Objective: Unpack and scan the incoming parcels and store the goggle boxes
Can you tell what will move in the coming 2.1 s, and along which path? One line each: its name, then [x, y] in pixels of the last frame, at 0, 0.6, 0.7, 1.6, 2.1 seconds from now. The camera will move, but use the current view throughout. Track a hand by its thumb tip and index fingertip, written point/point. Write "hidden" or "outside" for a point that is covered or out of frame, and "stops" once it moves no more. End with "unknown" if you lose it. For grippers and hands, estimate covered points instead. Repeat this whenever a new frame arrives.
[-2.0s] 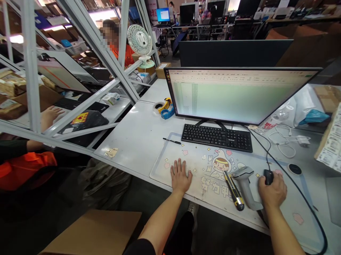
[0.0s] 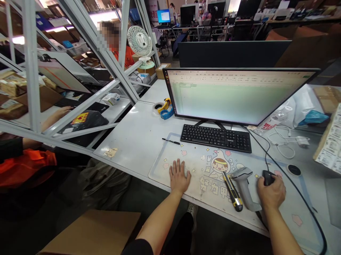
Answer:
black wired computer mouse: [268, 177] [268, 178] [268, 177] [271, 179] [261, 164]
right hand: [261, 178]/[272, 174] [260, 177]/[273, 174] [260, 177]/[273, 174] [267, 180]/[273, 174] [255, 169]/[259, 161]

